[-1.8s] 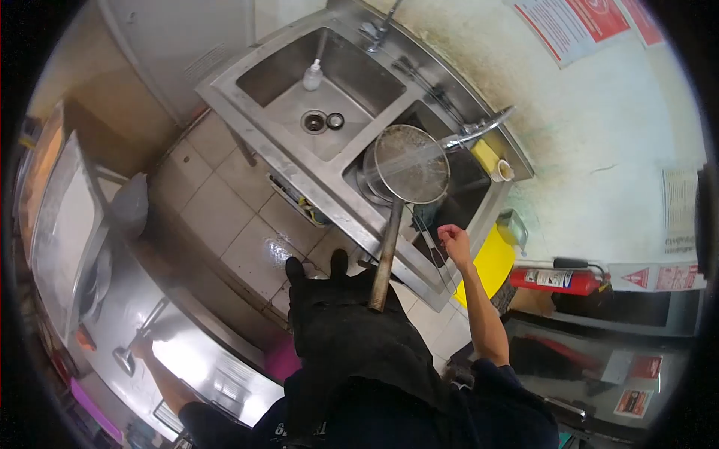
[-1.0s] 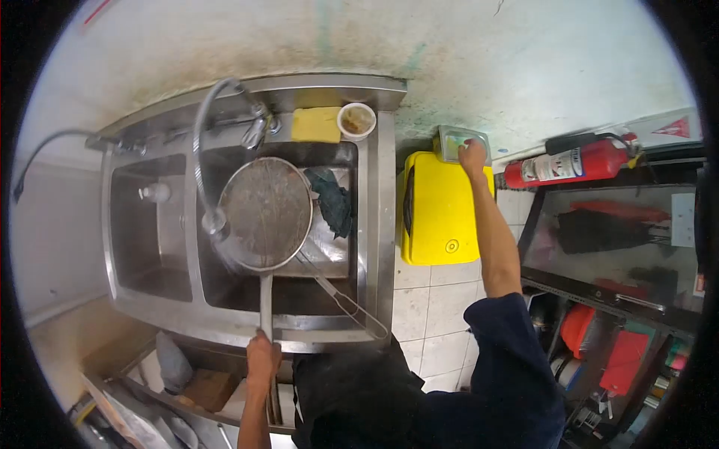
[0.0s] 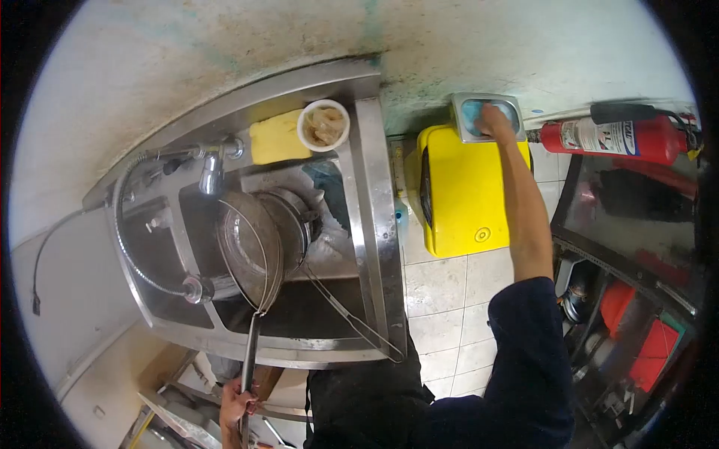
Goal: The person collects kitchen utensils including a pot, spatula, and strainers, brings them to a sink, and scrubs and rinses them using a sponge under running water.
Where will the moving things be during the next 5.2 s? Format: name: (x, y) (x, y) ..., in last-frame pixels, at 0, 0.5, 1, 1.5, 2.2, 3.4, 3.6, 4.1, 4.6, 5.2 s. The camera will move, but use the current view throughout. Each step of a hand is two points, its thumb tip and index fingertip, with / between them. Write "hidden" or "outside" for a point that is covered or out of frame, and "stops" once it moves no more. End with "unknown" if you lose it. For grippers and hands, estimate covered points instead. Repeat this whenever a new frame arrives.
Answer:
large long-handled mesh strainer: (252, 254) (238, 270) (234, 285) (238, 278) (244, 285) (254, 278) (261, 268) (227, 267) (225, 245) (227, 239)
yellow-green scrub sponge: (481, 121) (399, 175) (202, 248) (212, 272) hidden hidden (285, 209) (223, 281) (213, 247) (217, 305)
left hand: (252, 395)/(253, 385) (247, 392)/(256, 394) (244, 392)/(236, 384) (243, 384)/(235, 376) (251, 397)/(245, 392) (254, 400)/(246, 397) (238, 357)/(227, 355) (214, 344)/(207, 342) (211, 328)/(207, 323) (216, 323)/(211, 315)
right hand: (477, 119)/(483, 115) (387, 185)/(384, 161) (203, 259)/(196, 246) (210, 278)/(205, 268) (242, 234)/(246, 229) (258, 217)/(262, 219) (273, 218)/(283, 213) (216, 291)/(198, 269) (209, 269)/(198, 249) (215, 302)/(207, 285)

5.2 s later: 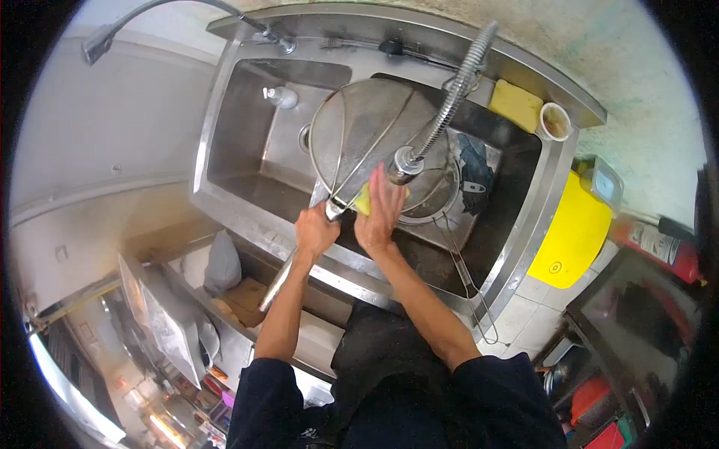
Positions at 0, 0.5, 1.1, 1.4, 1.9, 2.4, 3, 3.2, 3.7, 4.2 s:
large long-handled mesh strainer: (374, 148) (351, 159) (348, 185) (384, 215) (384, 232) (397, 199) (406, 210) (406, 213) (389, 191) (395, 188)
yellow-green scrub sponge: (368, 199) (434, 161) (394, 187) (359, 199) (398, 182) (440, 164) (364, 166) (431, 141) (449, 163) (442, 201)
left hand: (333, 219)/(330, 209) (332, 239)/(326, 231) (325, 260)/(319, 256) (334, 271)/(329, 265) (328, 277)/(322, 272) (343, 250)/(341, 237) (346, 251)/(341, 244) (344, 252)/(338, 246) (340, 243)/(334, 237) (344, 244)/(337, 237)
right hand: (370, 194)/(384, 172) (418, 160)/(422, 155) (380, 187)/(397, 158) (368, 188)/(373, 171) (407, 176)/(408, 168) (409, 169)/(413, 149) (368, 173)/(363, 163) (418, 146)/(421, 144) (441, 164)/(449, 149) (423, 208)/(443, 183)

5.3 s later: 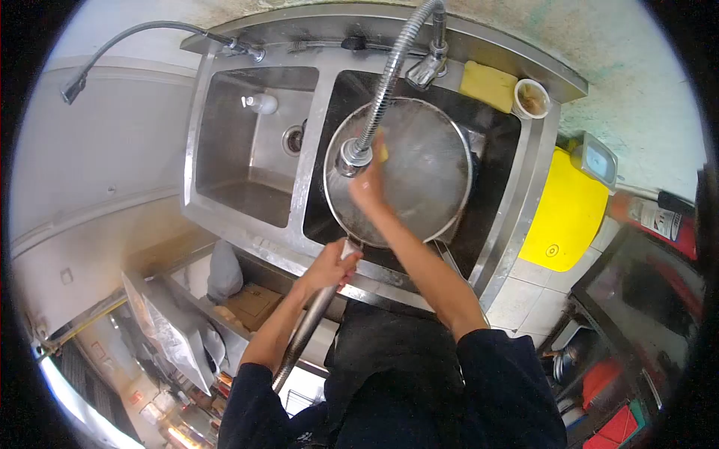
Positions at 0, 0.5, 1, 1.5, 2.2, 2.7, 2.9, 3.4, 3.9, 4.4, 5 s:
large long-handled mesh strainer: (397, 175) (379, 181) (353, 182) (310, 141) (283, 126) (303, 116) (286, 115) (259, 93) (262, 75) (204, 103) (191, 190)
yellow-green scrub sponge: (380, 152) (318, 170) (335, 130) (337, 195) (334, 121) (273, 152) (321, 147) (323, 117) (257, 128) (317, 176) (308, 149)
left hand: (358, 254)/(354, 256) (351, 274)/(351, 265) (329, 280)/(330, 267) (309, 243)/(305, 233) (292, 232)/(287, 223) (313, 224)/(310, 214) (304, 218)/(298, 208) (288, 195)/(281, 187) (304, 180)/(300, 172) (282, 150)/(278, 151) (269, 148)/(274, 163)
right hand: (349, 161)/(362, 135) (319, 172)/(308, 151) (340, 135)/(319, 119) (338, 220)/(316, 204) (341, 135)/(327, 111) (292, 158)/(273, 137) (331, 154)/(314, 139) (323, 137)/(308, 129) (255, 135)/(249, 113) (308, 170)/(304, 160) (289, 179)/(280, 155)

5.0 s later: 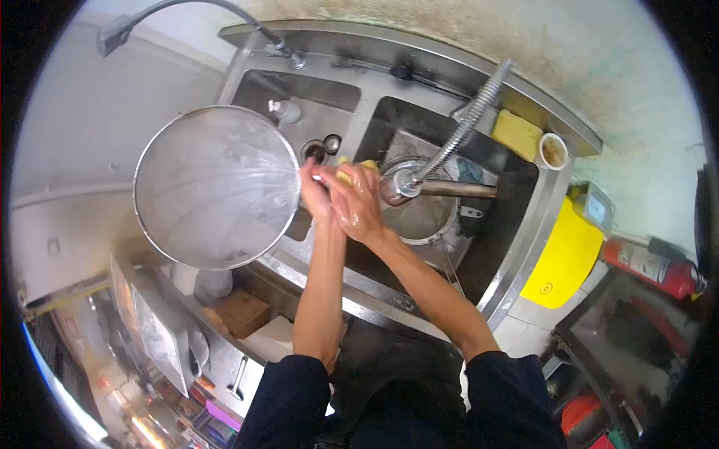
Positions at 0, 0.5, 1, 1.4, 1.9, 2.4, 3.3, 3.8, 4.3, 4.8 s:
large long-handled mesh strainer: (219, 187) (209, 220) (184, 221) (242, 189) (300, 129) (302, 124) (284, 128) (307, 117) (260, 133) (236, 171)
yellow-green scrub sponge: (357, 171) (385, 191) (408, 208) (423, 219) (389, 220) (373, 195) (371, 172) (351, 167) (408, 249) (386, 219)
left hand: (309, 160)/(312, 176) (288, 183)/(292, 198) (271, 185)/(271, 205) (330, 179)/(334, 194) (351, 176)/(374, 182) (352, 175)/(369, 172) (361, 178)/(363, 177) (349, 179)/(367, 171) (332, 173)/(336, 189) (296, 177)/(300, 193)
right hand: (332, 196)/(329, 171) (389, 191)/(392, 191) (421, 190)/(424, 194) (414, 229)/(424, 213) (383, 217)/(378, 195) (386, 258)/(404, 238) (384, 205)/(386, 199) (363, 191)/(363, 167) (409, 264)/(403, 238) (405, 215)/(396, 202)

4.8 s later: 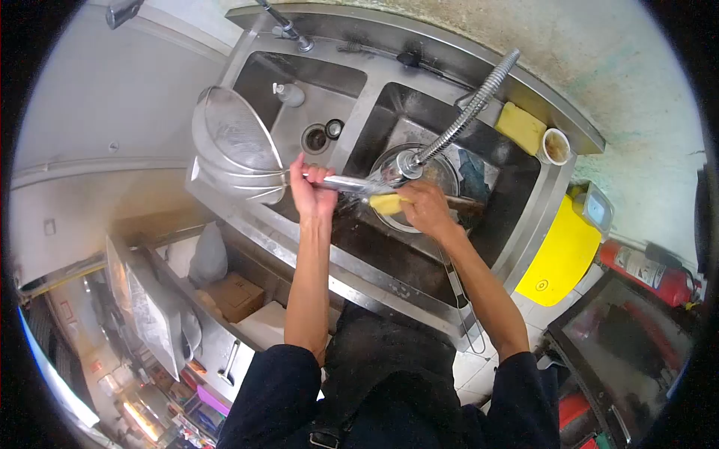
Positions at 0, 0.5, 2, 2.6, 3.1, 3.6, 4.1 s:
large long-handled mesh strainer: (238, 147) (222, 154) (251, 172) (375, 175) (402, 224) (406, 211) (421, 187)
yellow-green scrub sponge: (386, 203) (514, 109) (520, 111) stops
flexible faucet with spray head: (469, 112) (469, 112) (469, 112) (469, 112) (469, 112) (492, 90) (510, 81)
left hand: (298, 156)/(301, 172) (281, 159)/(286, 177) (321, 169)/(335, 180) (359, 245)/(352, 235) (378, 177)/(368, 147) (481, 177)/(467, 161) (520, 156)/(515, 138)
right hand: (406, 200)/(397, 186) (524, 118)/(533, 105) (354, 208)/(374, 197) (449, 260)/(468, 255) (470, 308)/(489, 302) (468, 294)/(484, 288) (474, 285)/(490, 283)

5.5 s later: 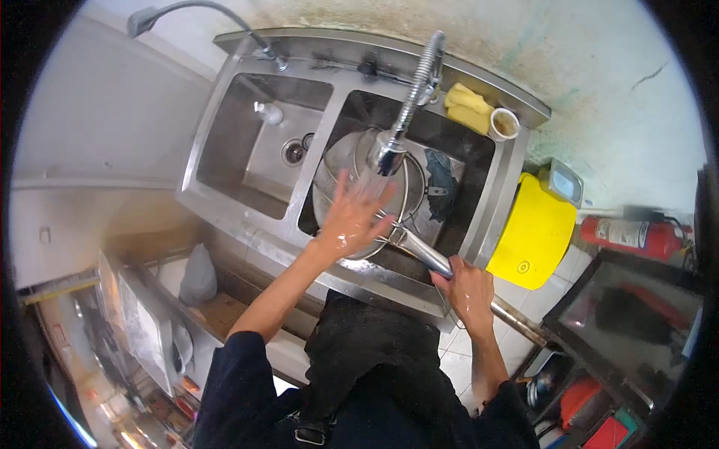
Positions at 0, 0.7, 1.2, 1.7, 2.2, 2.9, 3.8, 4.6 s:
large long-handled mesh strainer: (359, 195) (347, 208) (392, 227) (349, 240) (366, 209) (401, 206) (402, 209) (362, 170)
left hand: (391, 218)/(393, 186) (388, 238)/(396, 223) (382, 179)/(379, 160) (388, 201)/(385, 184) (407, 225)/(398, 194) (341, 198)/(350, 194) (366, 194)/(350, 173) (322, 198)/(345, 191)
right hand: (434, 276)/(453, 268) (424, 298)/(446, 289) (455, 311)/(471, 304) (424, 317)/(440, 304) (427, 303)/(446, 293) (444, 304)/(455, 301) (446, 309)/(457, 304) (407, 281)/(420, 269)

